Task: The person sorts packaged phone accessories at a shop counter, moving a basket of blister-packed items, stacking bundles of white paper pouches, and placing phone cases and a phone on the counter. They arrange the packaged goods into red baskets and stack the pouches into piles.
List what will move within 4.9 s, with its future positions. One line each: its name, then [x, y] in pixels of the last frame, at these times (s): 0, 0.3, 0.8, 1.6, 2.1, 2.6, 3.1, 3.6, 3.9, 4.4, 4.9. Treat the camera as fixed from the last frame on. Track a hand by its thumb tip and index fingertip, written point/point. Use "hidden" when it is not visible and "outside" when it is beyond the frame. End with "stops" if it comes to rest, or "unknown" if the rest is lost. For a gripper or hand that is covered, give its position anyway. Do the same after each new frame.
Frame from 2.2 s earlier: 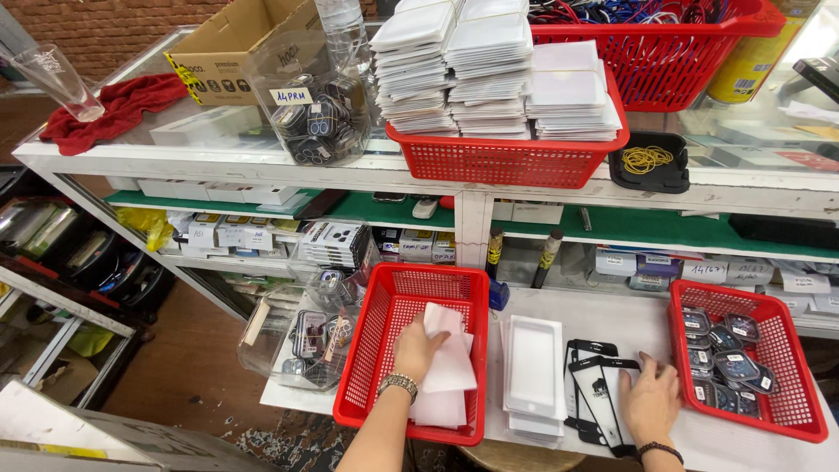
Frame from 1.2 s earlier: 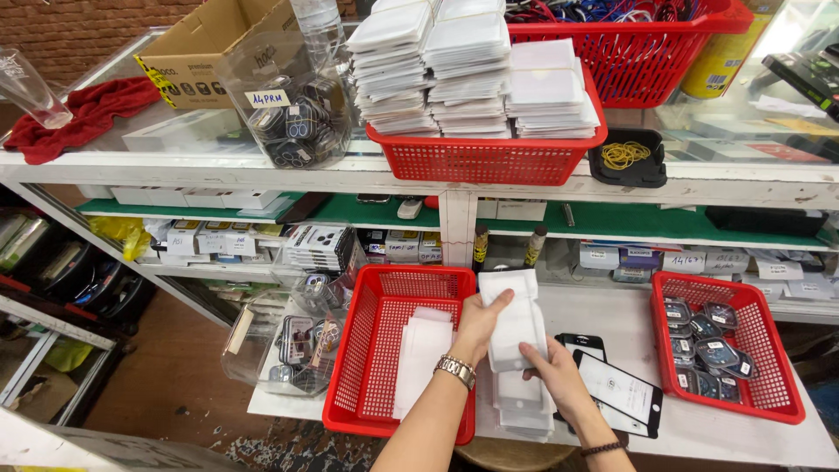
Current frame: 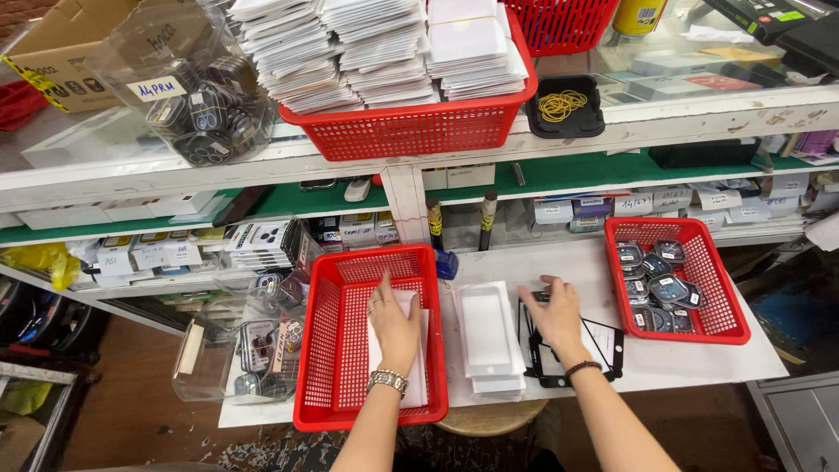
white paper pouch: [486, 328] [518, 311] [490, 292] [392, 338] [392, 349] [392, 349] [392, 349] hidden hidden hidden hidden
white paper pouch: hidden hidden hidden [483, 327] [490, 321] [488, 300] [514, 358] [393, 348] [394, 343] [389, 349] [389, 349]
white paper pouch: hidden hidden hidden hidden hidden hidden hidden [486, 327] [484, 325] [489, 290] [516, 333]
left hand: [417, 298]/[384, 270] [456, 285]/[433, 259] [491, 281]/[496, 280] [395, 317]/[371, 307] [439, 286]/[409, 257] [488, 271]/[487, 274] [531, 340]/[527, 334] [396, 328]/[380, 318] [418, 305]/[381, 280] [485, 266]/[490, 265] [520, 320]/[521, 316]
right hand: [520, 293]/[544, 278] [513, 307]/[534, 295] [494, 318]/[489, 309] [550, 298]/[561, 281] [490, 322]/[521, 304] [499, 321]/[494, 316] [548, 257]/[541, 260] [558, 301]/[569, 283] [488, 321]/[519, 302] [502, 310]/[499, 300] [528, 259]/[521, 255]

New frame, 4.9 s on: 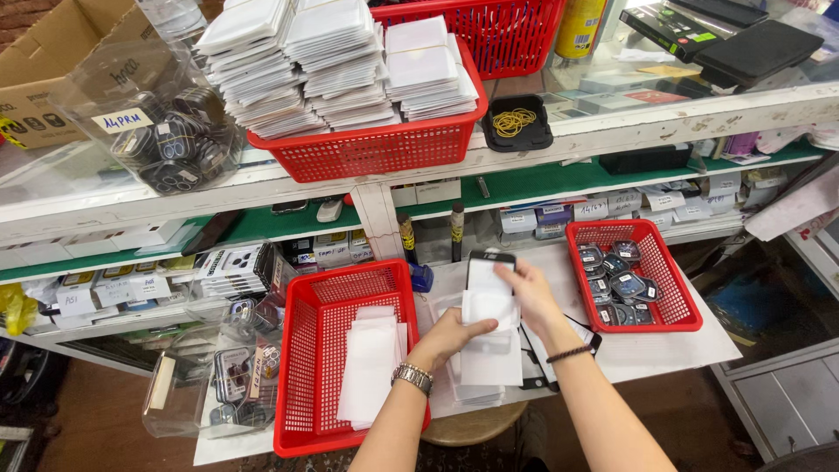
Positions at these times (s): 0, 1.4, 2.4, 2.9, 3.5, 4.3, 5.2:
white paper pouch: [490, 338] [368, 365] hidden hidden hidden hidden hidden
white paper pouch: hidden [462, 299] [380, 338] [366, 366] [366, 366] hidden hidden
white paper pouch: hidden hidden [464, 337] [491, 308] [468, 315] [380, 343] [372, 364]
left hand: [494, 326]/[494, 322] [458, 279]/[462, 279] [377, 315]/[358, 312] [423, 299]/[384, 275] [474, 307]/[478, 310] [377, 334]/[371, 335] [426, 304]/[388, 277]
right hand: [497, 267]/[491, 264] [473, 331]/[466, 333] [529, 306]/[541, 284] [492, 309]/[506, 297] [497, 300]/[493, 291] [533, 309]/[545, 281] [462, 339]/[490, 322]

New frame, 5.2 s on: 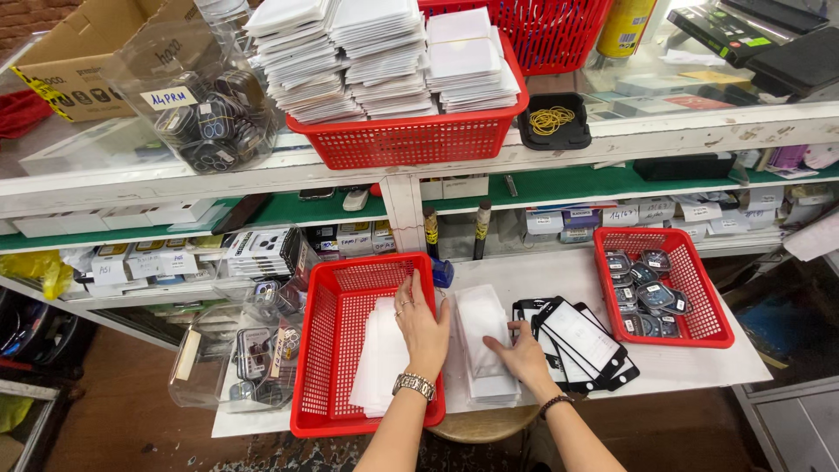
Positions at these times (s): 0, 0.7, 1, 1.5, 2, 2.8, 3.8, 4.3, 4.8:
stack of black-framed screen protectors: [575, 344] [575, 344] [575, 344] [575, 344] [575, 344] [608, 328] [625, 339] [625, 322] [636, 303]
white paper pouch: [484, 329] [483, 331] [491, 316] [515, 364] [388, 361] [381, 369] hidden hidden hidden
left hand: [446, 301]/[411, 271] [482, 316]/[450, 296] [484, 284]/[486, 282] [527, 339]/[526, 338] [388, 332]/[362, 317] [557, 345]/[510, 318] [552, 330]/[547, 333] [545, 316]/[542, 317] [538, 306]/[513, 285]
right hand: [480, 338]/[509, 324] [487, 329]/[509, 327] [503, 320]/[500, 314] [542, 294]/[534, 288] [555, 304]/[565, 291] [552, 354]/[596, 333] [557, 360]/[578, 347] [550, 346]/[566, 339] [548, 322]/[557, 316]

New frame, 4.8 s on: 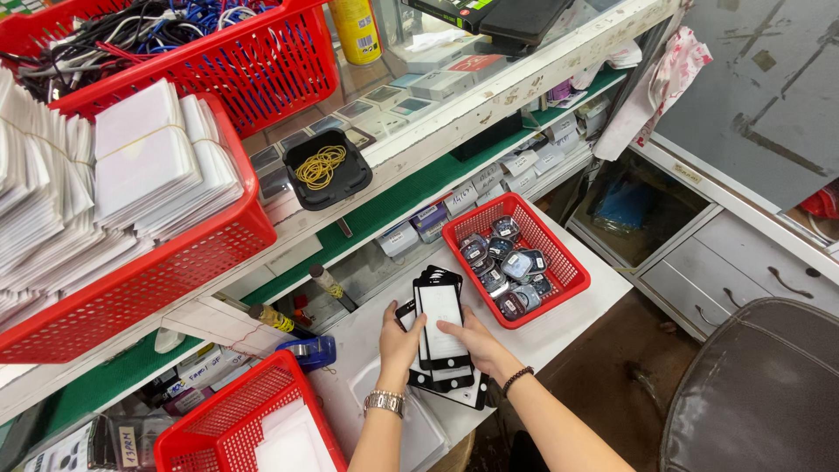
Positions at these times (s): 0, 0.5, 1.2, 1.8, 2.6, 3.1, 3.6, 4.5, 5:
stack of black-framed screen protectors: [443, 334] [421, 312] [463, 299] [446, 313] [440, 341] [430, 332] [410, 321] [339, 411] [262, 434]
left hand: [422, 312]/[395, 301] [433, 355]/[407, 328] [392, 326]/[396, 310] [444, 318]/[427, 295] [473, 348]/[415, 310] [464, 309]/[409, 303] [442, 292]/[398, 306] [400, 307]/[397, 295] [349, 303]/[371, 296]
right hand: [439, 322]/[447, 306] [434, 298]/[433, 282] [473, 282]/[472, 267] [448, 305]/[461, 276] [448, 360]/[459, 321] [429, 345]/[458, 299] [428, 332]/[449, 295] [407, 350]/[402, 321] [385, 287]/[390, 277]

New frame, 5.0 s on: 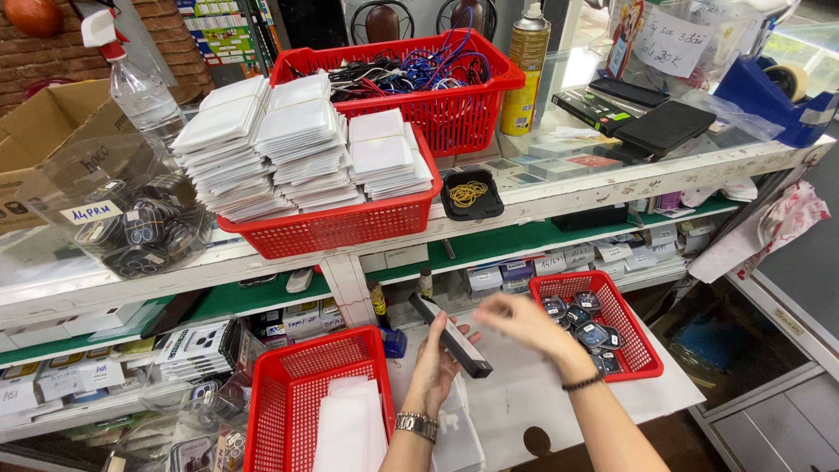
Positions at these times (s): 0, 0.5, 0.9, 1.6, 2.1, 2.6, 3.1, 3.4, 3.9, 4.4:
stack of black-framed screen protectors: [451, 336] [444, 351] [443, 349] [421, 387] [431, 443] [424, 419] [409, 390] [372, 349] [317, 369] [331, 364]
stack of empty white pouches: [351, 426] [351, 426] [351, 426] [351, 426] [351, 426] [351, 426] [351, 426] [365, 433] [376, 443] [342, 401]
yellow rubber band: hidden hidden [466, 197] [453, 368] [447, 402] [436, 409] [425, 378] [391, 341] hidden hidden
left hand: [442, 317]/[456, 322] [434, 329]/[456, 342] [429, 329]/[459, 338] [391, 369]/[436, 357] [447, 433]/[430, 392] [428, 401]/[438, 388] [392, 370]/[405, 370] [358, 400]/[318, 403] [381, 428]/[336, 429] [346, 403]/[340, 389]
right hand: [479, 314]/[481, 310] [469, 196]/[472, 192] [471, 189]/[475, 189] [454, 358]/[453, 358] [437, 339]/[427, 356] [462, 385]/[449, 390] [437, 386]/[422, 380] [392, 341]/[391, 331] [344, 365]/[332, 355] [368, 371]/[368, 335]

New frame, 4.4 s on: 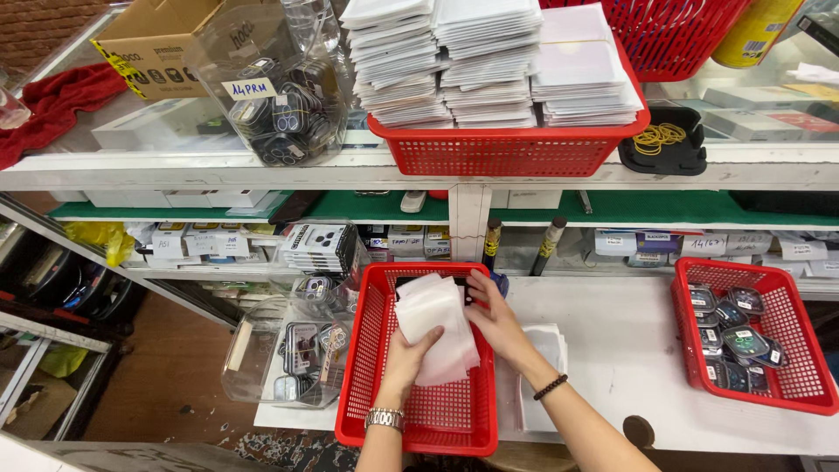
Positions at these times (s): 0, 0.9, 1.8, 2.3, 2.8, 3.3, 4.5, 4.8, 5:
stack of empty white pouches: [437, 330] [432, 334] [415, 369] [408, 373] stops
stack of sleeved screen protectors: [543, 374] [543, 374] [537, 370] [533, 367] [544, 359] [550, 380] [535, 366] [542, 383] [543, 405]
white paper pouch: hidden hidden hidden hidden hidden hidden [531, 351] [564, 349] [533, 329]
thin rubber band: hidden hidden hidden hidden [553, 354] [580, 351] [614, 348] stops
left hand: [440, 334]/[434, 318] [446, 347]/[431, 314] [422, 354]/[385, 321] [533, 356]/[506, 335] [548, 367]/[546, 343] [549, 381]/[554, 328] [530, 360]/[510, 338] [540, 345]/[505, 324] [531, 305]/[531, 300]
right hand: [466, 309]/[472, 273] [441, 337]/[443, 302] [538, 350]/[566, 337] [541, 364]/[557, 358] [553, 360]/[561, 350] [570, 321]/[561, 333] [537, 372]/[563, 359] [570, 358]/[578, 356] [549, 367]/[559, 347]

